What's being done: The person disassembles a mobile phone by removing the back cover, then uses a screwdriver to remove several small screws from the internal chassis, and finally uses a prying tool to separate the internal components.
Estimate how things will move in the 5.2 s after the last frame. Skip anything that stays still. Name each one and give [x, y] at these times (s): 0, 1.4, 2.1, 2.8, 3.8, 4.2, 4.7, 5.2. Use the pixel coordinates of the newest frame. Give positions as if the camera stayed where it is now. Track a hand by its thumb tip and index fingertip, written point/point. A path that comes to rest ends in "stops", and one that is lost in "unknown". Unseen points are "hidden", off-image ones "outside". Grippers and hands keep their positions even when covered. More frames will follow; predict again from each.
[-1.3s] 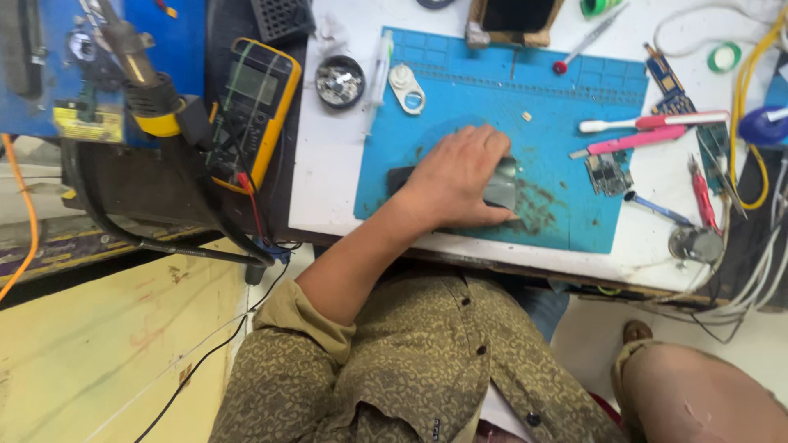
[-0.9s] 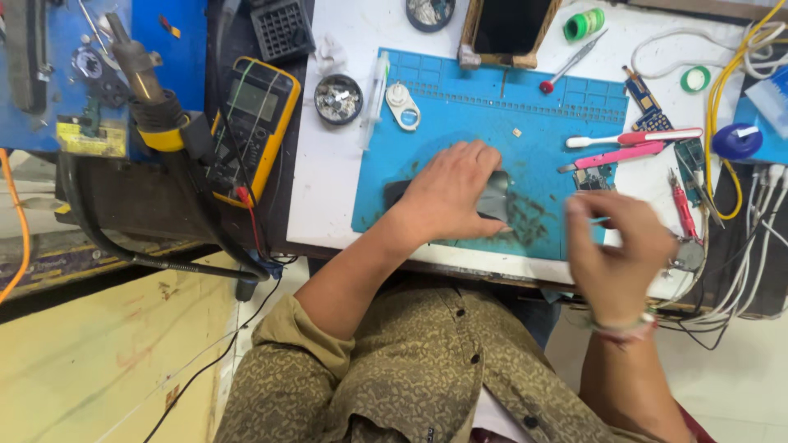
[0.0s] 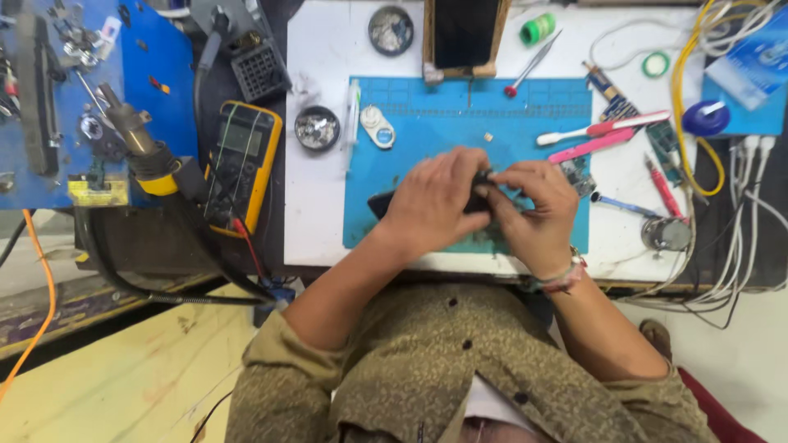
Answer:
smartphone body with yellow-edged battery: [431, 199] [445, 209] [450, 194] [452, 141] [429, 161] [424, 159] [422, 159] [427, 168]
grey-green phone back cover: [431, 199] [448, 217] [459, 238] [484, 140] [469, 146] [464, 145] [456, 149] [462, 156]
left hand: [490, 219]/[482, 162] [472, 155]/[497, 194] [450, 139]/[492, 170] [475, 176]/[478, 141] [470, 192]/[462, 145] [466, 187]/[452, 142] [469, 183]/[456, 150] [472, 190]/[452, 143]
right hand: [489, 190]/[498, 175] [491, 200]/[497, 186] [488, 245]/[479, 228] [473, 198]/[502, 157] [478, 191]/[478, 180] [472, 214]/[480, 184] [482, 197]/[481, 180] [483, 195]/[486, 171]

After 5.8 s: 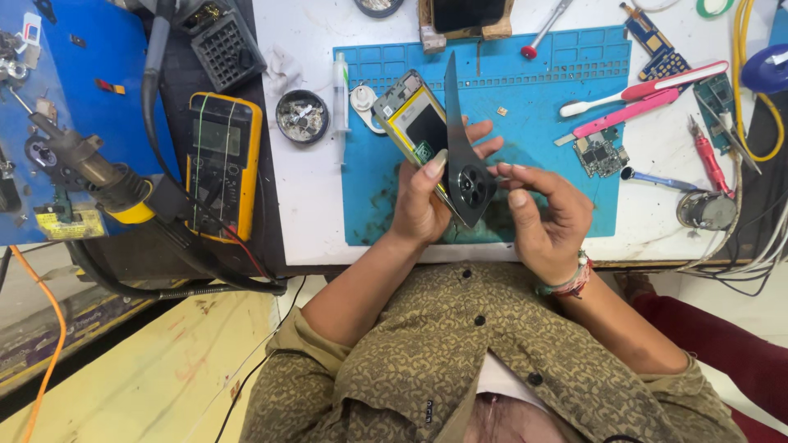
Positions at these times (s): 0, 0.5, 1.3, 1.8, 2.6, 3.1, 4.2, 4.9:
smartphone body with yellow-edged battery: [420, 132] [435, 167] [433, 186] [417, 180] [420, 182] [411, 212] [448, 231] [481, 245]
grey-green phone back cover: [461, 148] [470, 146] [459, 167] [447, 165] [442, 163] [431, 183] [450, 230] [481, 245]
black screen protector card with gold print: hidden hidden hidden hidden hidden outside [557, 203] [616, 187]
left hand: [434, 163]/[461, 118] [488, 191]/[465, 148] [488, 204]/[457, 143] [484, 195]/[442, 136] [483, 200]/[446, 140] [474, 202]/[433, 145] [508, 227]/[445, 186] [446, 196]/[514, 229]
right hand: [509, 193]/[512, 164] [495, 188]/[499, 164] [503, 213]/[534, 162] outside outside outside [528, 202]/[509, 192] [548, 206]/[560, 188]

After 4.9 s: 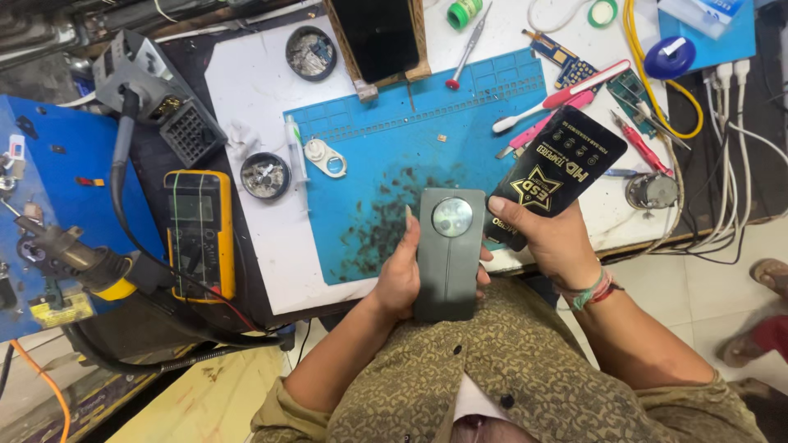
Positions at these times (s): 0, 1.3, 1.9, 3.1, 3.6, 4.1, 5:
smartphone body with yellow-edged battery: [448, 255] [450, 264] [446, 261] [446, 262] [448, 262] [453, 269] [462, 268]
grey-green phone back cover: [448, 255] [450, 264] [446, 261] [446, 262] [448, 262] [453, 269] [462, 268]
black screen protector card with gold print: [554, 176] [517, 175] [567, 164] [556, 177] [545, 167] [532, 156] [488, 192]
left hand: [406, 216]/[477, 234] [406, 229]/[482, 242] [401, 232]/[477, 237] [400, 233]/[476, 242] [405, 232]/[482, 249] [409, 239]/[484, 257] [427, 237]/[491, 254]
right hand: [498, 206]/[507, 188] [490, 218]/[495, 197] [502, 199]/[515, 178] [482, 212]/[486, 209] [482, 216]/[492, 208] [488, 225]/[495, 216] [511, 265]/[497, 235]

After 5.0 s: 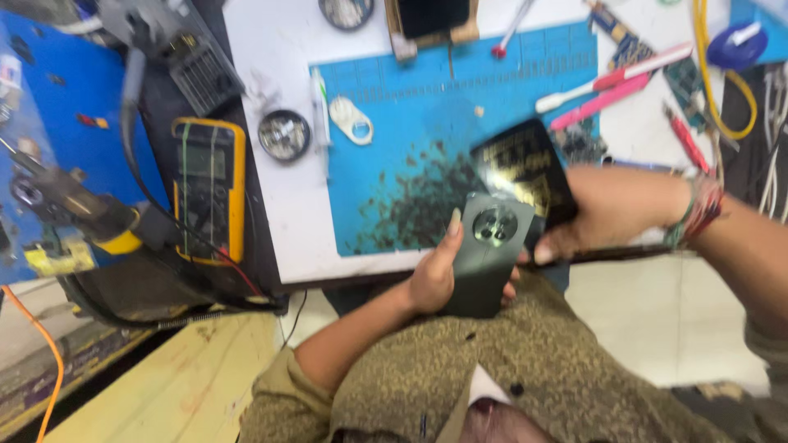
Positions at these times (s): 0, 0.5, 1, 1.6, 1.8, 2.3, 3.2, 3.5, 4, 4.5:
smartphone body with yellow-edged battery: [484, 255] [485, 251] [489, 253] [486, 253] [490, 252] [472, 241] [477, 225] [477, 212] [463, 207] [460, 211]
grey-green phone back cover: [484, 255] [485, 251] [488, 253] [486, 253] [489, 253] [471, 241] [476, 243] [459, 251] [492, 256] [508, 272]
black screen protector card with gold print: [526, 178] [519, 172] [500, 159] [494, 162] [475, 159] [544, 59] stops
left hand: [451, 220]/[514, 244] [451, 215]/[516, 242] [456, 215]/[520, 241] [452, 216]/[516, 235] [457, 216]/[520, 235] [426, 210]/[500, 216] [445, 231]/[443, 196] [421, 193]/[493, 210] [432, 221]/[491, 211] [435, 226]/[483, 208]
right hand: [538, 258]/[525, 225] [541, 260]/[529, 240] [505, 176]/[503, 169] [499, 192]/[491, 183] [486, 186]/[479, 175] [536, 135]/[531, 117] [496, 227]/[495, 210] [489, 264]/[479, 218] [489, 234]/[490, 206] [507, 246]/[493, 211]

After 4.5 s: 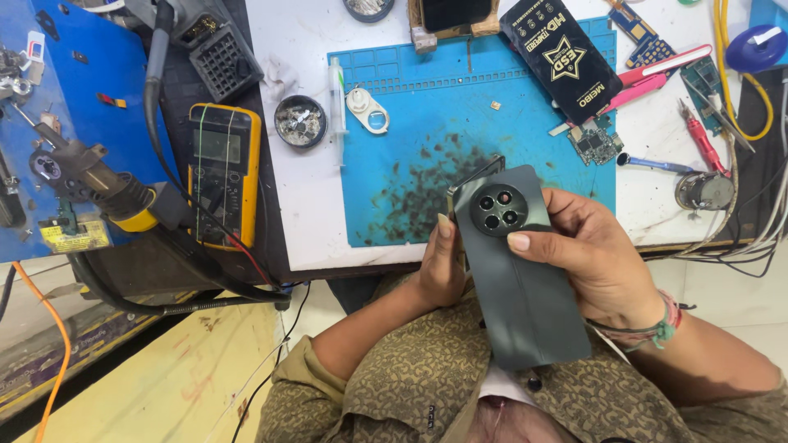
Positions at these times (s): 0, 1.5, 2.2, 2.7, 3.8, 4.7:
smartphone body with yellow-edged battery: [470, 207] [431, 184] [407, 178] [465, 178] [468, 172] [456, 166]
grey-green phone back cover: [521, 267] [564, 171] [557, 17] [550, 12] stops
red-handled precision screwdriver: [701, 138] [701, 138] [701, 138] [701, 138] [783, 84] [618, 88]
left hand: [446, 221]/[493, 205] [467, 198]/[466, 160] [364, 176]/[434, 139] [451, 213]/[476, 192] [442, 212]/[412, 130] [426, 211]/[378, 172]
right hand: [519, 242]/[505, 207] [543, 214]/[516, 198] [543, 98]/[526, 58] [498, 214]/[494, 159] [756, 111]/[735, 106] [633, 58]/[605, 52]

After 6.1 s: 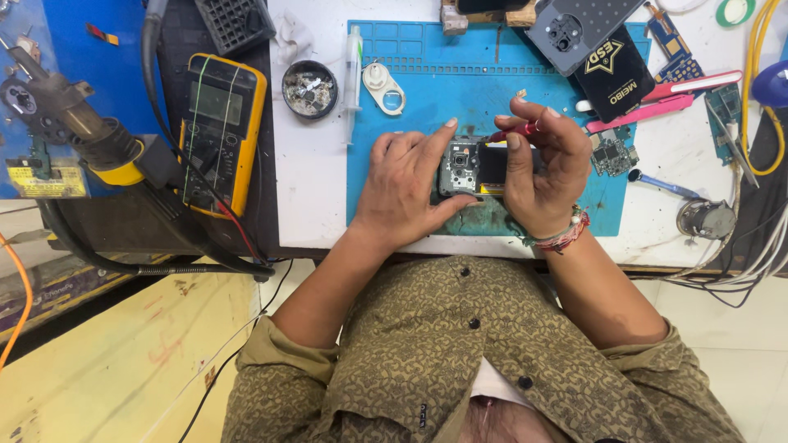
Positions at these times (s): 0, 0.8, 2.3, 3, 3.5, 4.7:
smartphone body with yellow-edged battery: [490, 169] [492, 167] [500, 172] [503, 172] [502, 170] [506, 165]
red-handled precision screwdriver: [515, 132] [487, 128] [499, 130] [503, 120] [523, 124] [435, 132]
left hand: [475, 207]/[450, 123] [475, 206]/[449, 120] [475, 211]/[451, 125] [473, 211]/[450, 127] [443, 165]/[442, 157] [424, 157]/[427, 137]
right hand: [514, 137]/[545, 112] [491, 128]/[486, 113] [500, 132]/[494, 112] [505, 127]/[511, 98] [525, 129]/[557, 98] [443, 143]/[437, 130]

